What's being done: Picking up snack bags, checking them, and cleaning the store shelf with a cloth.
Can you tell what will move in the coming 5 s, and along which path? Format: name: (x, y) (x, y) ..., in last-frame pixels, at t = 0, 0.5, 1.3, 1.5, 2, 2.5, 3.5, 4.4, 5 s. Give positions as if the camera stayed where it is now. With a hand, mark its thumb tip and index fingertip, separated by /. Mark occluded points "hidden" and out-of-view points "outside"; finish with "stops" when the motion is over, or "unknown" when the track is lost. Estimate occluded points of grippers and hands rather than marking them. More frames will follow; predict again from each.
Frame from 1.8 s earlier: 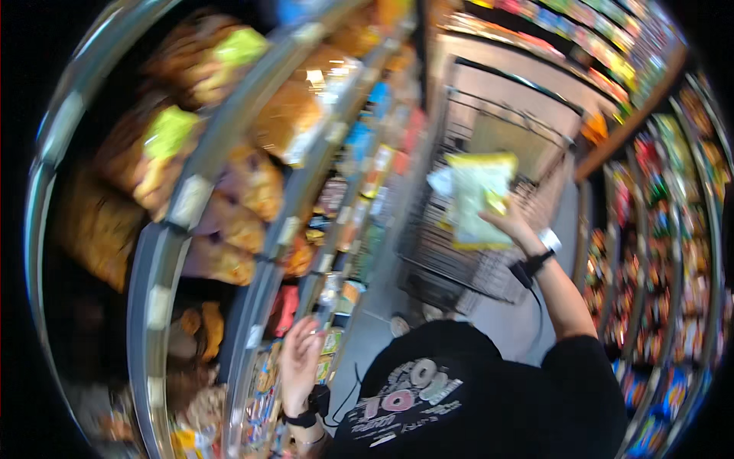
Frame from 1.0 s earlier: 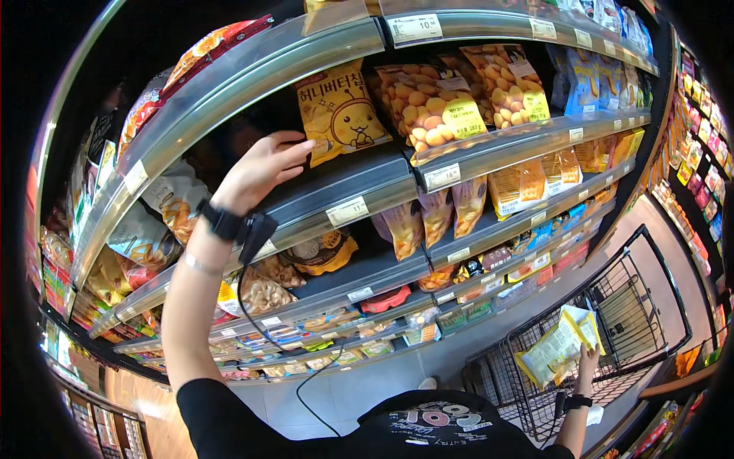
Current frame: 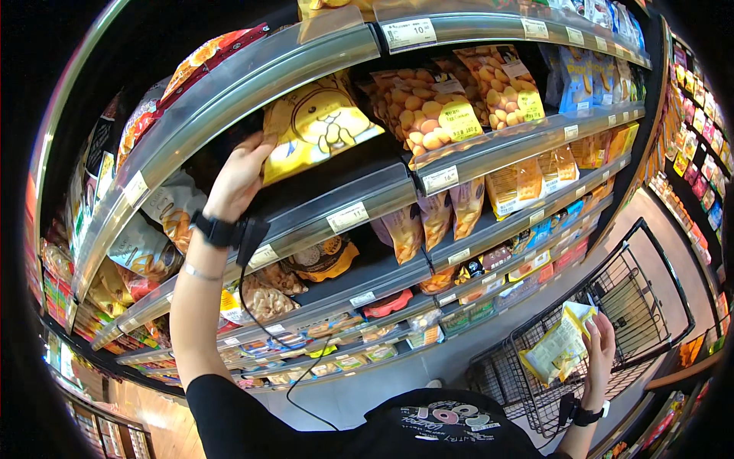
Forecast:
yellow honey butter chip bag: (315, 126) (474, 301) (547, 326) (519, 312) (533, 325) (551, 318) (575, 353) (586, 372) (586, 372)
left hand: (271, 137)/(281, 131) (418, 346)/(414, 341) (511, 315)/(524, 307) (507, 299)/(510, 283) (521, 297)/(524, 284) (515, 349)/(523, 304) (427, 329)/(435, 314) (404, 319)/(425, 304) (399, 367)/(407, 351)
right hand: (597, 327)/(602, 314) (498, 349)/(493, 320) (537, 349)/(497, 352) (565, 351)/(532, 343) (537, 378)/(535, 363) (563, 367)/(551, 360) (548, 376)/(554, 367) (551, 418)/(561, 410) (592, 418)/(601, 418)

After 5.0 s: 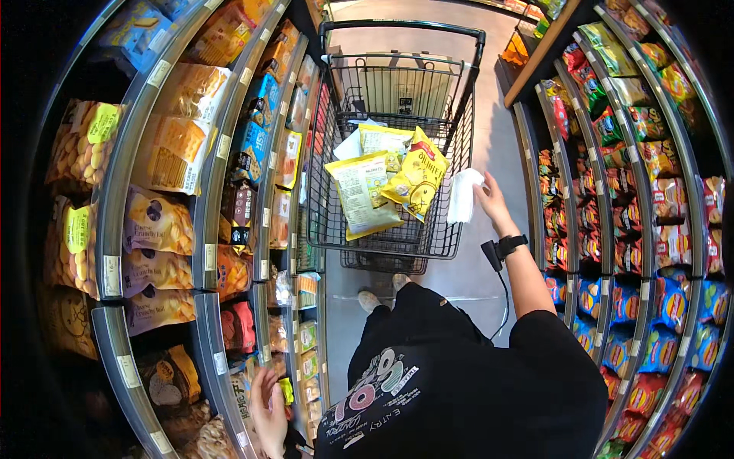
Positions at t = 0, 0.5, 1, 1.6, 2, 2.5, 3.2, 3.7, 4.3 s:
white cleaning cloth: (463, 195) (441, 190) (280, 370) (192, 439) (181, 398) (113, 433) (116, 374) (95, 303) (102, 335)
left hand: (274, 386)/(263, 370) (311, 378)/(298, 361) (281, 382)/(255, 353) (177, 455)/(170, 432) (162, 417)/(160, 395) unknown
right hand: (475, 184)/(484, 174) (445, 193)/(447, 191) (261, 345)/(250, 325) (190, 391)/(179, 379) (172, 371)/(164, 359) (178, 306)/(178, 310) unknown

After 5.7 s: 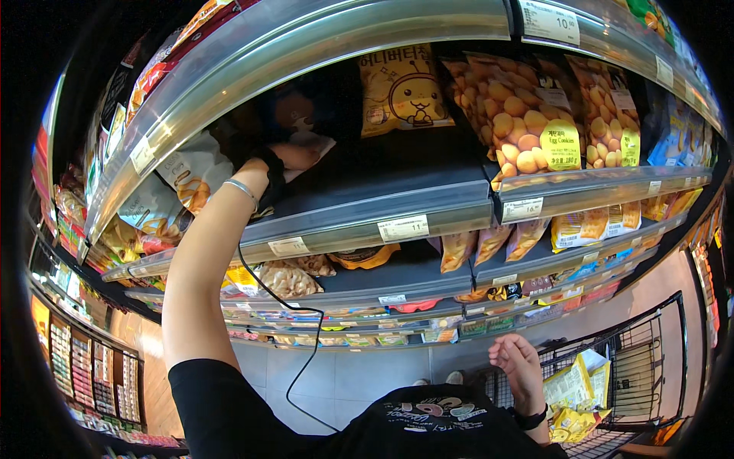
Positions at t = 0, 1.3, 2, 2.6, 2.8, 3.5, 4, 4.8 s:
white cleaning cloth: (307, 151) (365, 175) (447, 147) (408, 159) (357, 170) (308, 169) (319, 173) (441, 162)
left hand: (316, 148)/(328, 139) (361, 189)/(375, 166) (450, 159)/(455, 145) (407, 175)/(420, 154) (353, 186)/(367, 165) (312, 178)/(320, 158) (325, 182)/(335, 160) (439, 174)/(450, 154)

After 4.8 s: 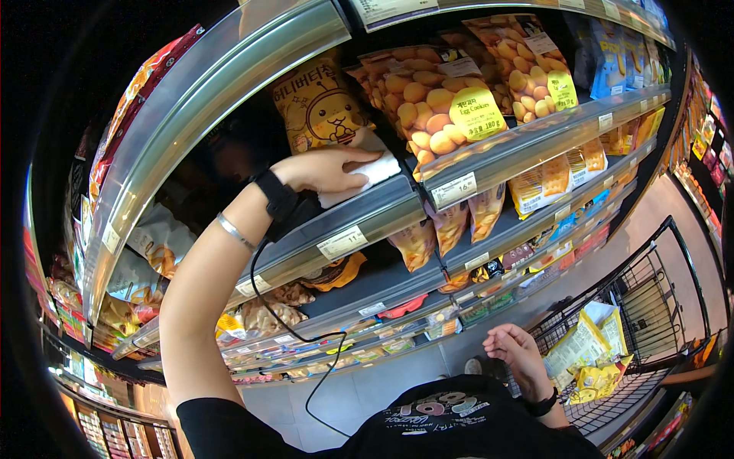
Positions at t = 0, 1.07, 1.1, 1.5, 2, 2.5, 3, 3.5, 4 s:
yellow honey butter chip bag: (321, 108) (266, 135) (266, 136) (234, 150) (234, 150) hidden hidden hidden hidden
white cleaning cloth: (367, 170) (293, 190) (294, 190) (298, 182) (270, 204) (455, 380) (502, 403) (553, 394) (566, 418)
left hand: (366, 182)/(376, 158) (295, 203)/(304, 177) (294, 204)/(301, 178) (292, 210)/(293, 190) (227, 200)/(245, 195) (424, 358)/(449, 349) (494, 396)/(504, 385) (550, 386)/(558, 379) (564, 412)/(572, 403)
right hand: (502, 331)/(491, 333) (509, 338)/(500, 339) (507, 338)/(498, 338) (502, 341)/(493, 341) (490, 364)/(481, 363) (504, 383)/(478, 362) (518, 412)/(519, 400) (555, 422)/(564, 416) (590, 431)/(580, 414)

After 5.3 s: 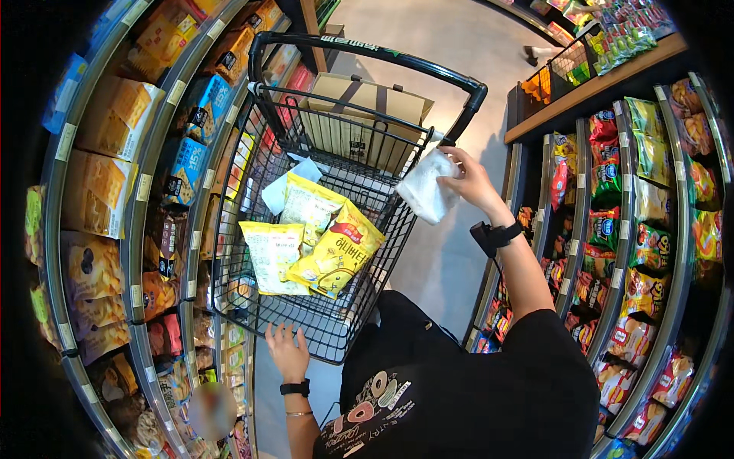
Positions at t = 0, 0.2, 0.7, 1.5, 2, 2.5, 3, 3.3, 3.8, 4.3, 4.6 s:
yellow honey butter chip bag: (273, 256) (273, 256) (273, 256) (273, 256) (273, 256) (273, 256) (275, 248) (178, 306) (123, 435) hidden hidden
black wire shopping cart: (327, 207) (327, 206) (326, 209) (289, 230) stops
left hand: (299, 332)/(291, 328) (299, 332)/(290, 328) (298, 331)/(291, 328) (277, 357)/(270, 346) (246, 418)/(239, 410) (242, 427)/(236, 421) (222, 413)/(216, 404) (199, 411)/(189, 399) (181, 457)/(139, 440) (132, 457)/(115, 443) unknown
right hand: (441, 180)/(443, 148) (441, 178)/(444, 149) (430, 197)/(446, 172) (370, 261)/(371, 232) (294, 290)/(296, 257) (317, 198)/(327, 183) (299, 228)/(305, 224) (202, 314)/(209, 310) outside/(123, 453) unknown

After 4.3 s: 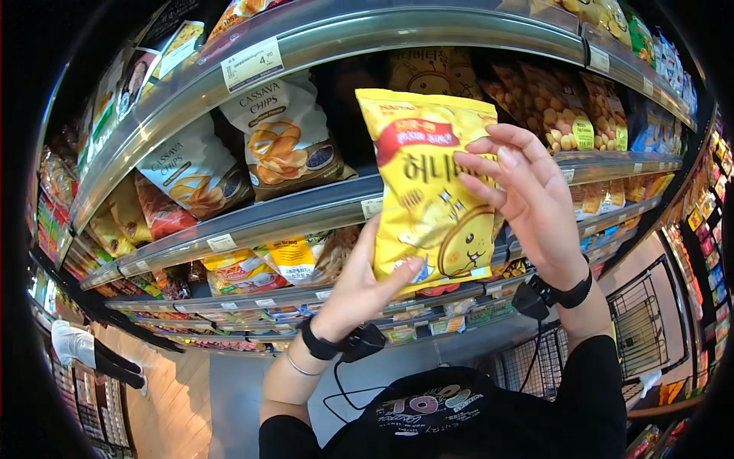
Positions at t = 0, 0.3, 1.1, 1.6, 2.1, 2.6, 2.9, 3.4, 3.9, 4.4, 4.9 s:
yellow honey butter chip bag: (434, 189) (408, 152) (399, 106) (389, 110) (381, 98) (375, 103) (394, 107) stops
yellow honey butter chip bag: (601, 378) (601, 378) (601, 378) (601, 378) (601, 378) (601, 378) (601, 378) (601, 378) (607, 374) (603, 375) (645, 335)
left hand: (422, 262)/(402, 211) (393, 194)/(390, 167) (385, 138)/(383, 89) (406, 119)/(379, 114) (380, 119)/(363, 99) (373, 114)/(361, 95) (454, 277)/(474, 238) (488, 363)/(499, 349) (503, 371)/(511, 353) (496, 368)/(502, 351) (564, 353)/(568, 333)
right hand: (509, 154)/(492, 133) (507, 168)/(507, 140) (490, 211)/(483, 175) (517, 248)/(508, 212) (530, 261)/(524, 229) (522, 277)/(514, 248) (519, 317)/(512, 307) (592, 411)/(594, 408) (584, 377)/(591, 377) (579, 374)/(581, 377) (626, 369)/(632, 377)

